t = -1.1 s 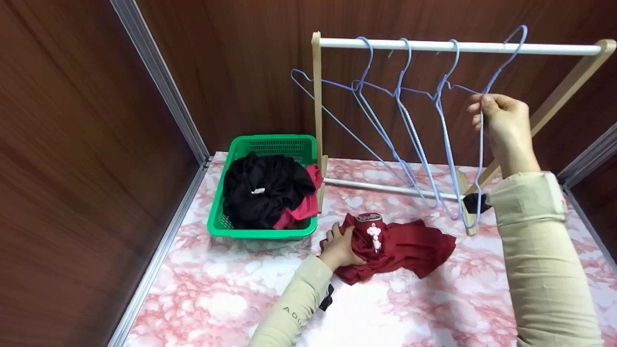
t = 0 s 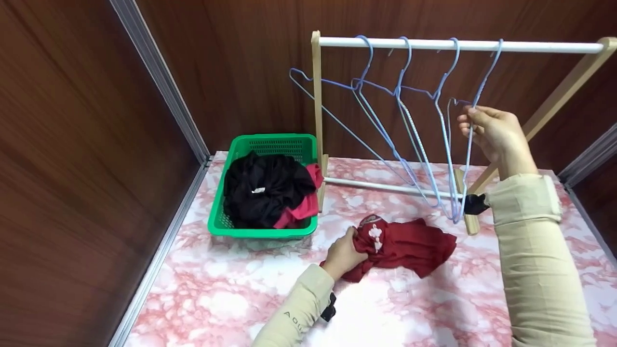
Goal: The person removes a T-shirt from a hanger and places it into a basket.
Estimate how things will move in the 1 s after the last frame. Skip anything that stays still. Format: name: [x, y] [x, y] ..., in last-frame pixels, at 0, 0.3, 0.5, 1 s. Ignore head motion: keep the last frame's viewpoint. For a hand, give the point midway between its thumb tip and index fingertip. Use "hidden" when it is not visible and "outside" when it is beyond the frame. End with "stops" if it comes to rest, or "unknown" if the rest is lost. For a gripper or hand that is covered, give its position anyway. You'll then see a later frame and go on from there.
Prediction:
dark red T-shirt: [397, 247] [395, 241] [383, 231] [330, 189]
left hand: [368, 241] [366, 225] [359, 214] [319, 180]
right hand: [470, 108] [467, 112] [467, 113] [482, 118]

